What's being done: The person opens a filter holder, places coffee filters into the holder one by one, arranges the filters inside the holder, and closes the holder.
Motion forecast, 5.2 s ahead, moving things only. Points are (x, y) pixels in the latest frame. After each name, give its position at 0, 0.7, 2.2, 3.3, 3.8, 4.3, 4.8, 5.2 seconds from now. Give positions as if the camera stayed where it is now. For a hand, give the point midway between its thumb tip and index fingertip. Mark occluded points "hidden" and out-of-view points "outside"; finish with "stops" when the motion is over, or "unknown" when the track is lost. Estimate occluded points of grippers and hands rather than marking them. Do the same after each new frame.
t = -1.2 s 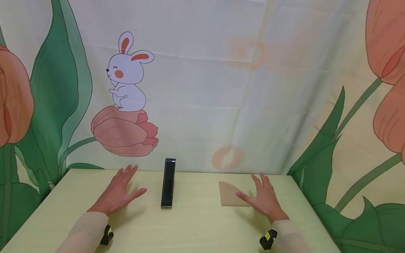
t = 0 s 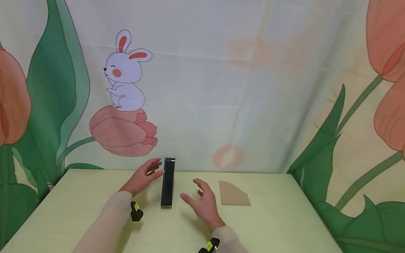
black filter holder with clear hinged lid: (168, 183) (168, 183) (169, 182) (174, 184) (179, 196) (185, 207) (184, 217) (183, 218)
left hand: (163, 161) (172, 158) (175, 162) (175, 167) (177, 178) (178, 196) (179, 210) (178, 212)
right hand: (185, 180) (172, 177) (165, 178) (172, 184) (177, 193) (184, 203) (185, 211) (184, 214)

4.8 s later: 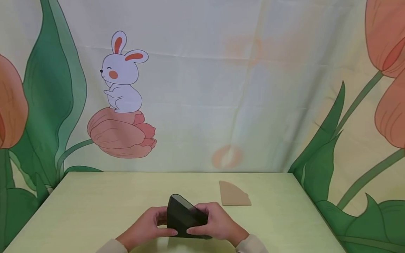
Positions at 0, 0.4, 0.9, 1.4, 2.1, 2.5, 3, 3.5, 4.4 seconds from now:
black filter holder with clear hinged lid: (184, 219) (183, 220) (181, 218) (180, 217) (176, 217) (176, 217) stops
right hand: (184, 213) (183, 215) (184, 212) (181, 211) (178, 211) (178, 211) (177, 211) (162, 197) (191, 189)

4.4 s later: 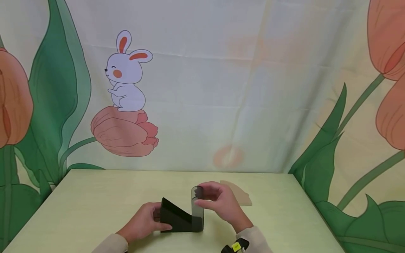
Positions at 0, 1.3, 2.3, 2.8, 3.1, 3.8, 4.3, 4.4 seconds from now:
right hand: (192, 188) (220, 195) (230, 177) (228, 182) stops

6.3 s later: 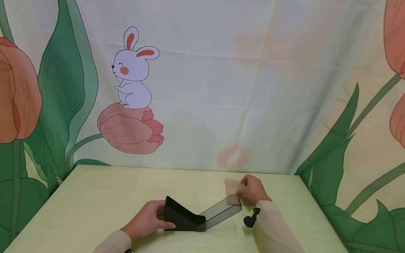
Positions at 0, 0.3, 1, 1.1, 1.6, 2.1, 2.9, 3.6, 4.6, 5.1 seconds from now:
brown paper coffee filter: (236, 192) (236, 192) (238, 192) (239, 191) (242, 187) (237, 182) (213, 182) (196, 196) (191, 199) (184, 209)
right hand: (230, 181) (230, 180) (232, 181) (233, 179) (235, 177) (232, 173) (212, 173) (197, 185) (192, 189) (187, 199)

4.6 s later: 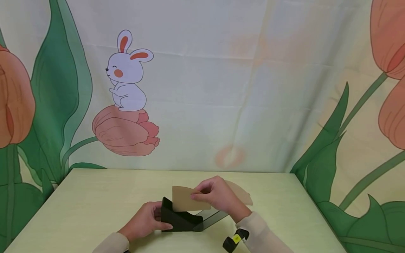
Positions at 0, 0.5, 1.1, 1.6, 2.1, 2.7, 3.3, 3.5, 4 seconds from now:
brown paper coffee filter: (187, 200) (181, 210) (178, 212) (178, 213) (178, 211) (179, 212) (183, 213) stops
right hand: (188, 189) (183, 200) (181, 207) (181, 209) (181, 204) (182, 204) (193, 187) (204, 174) (227, 168)

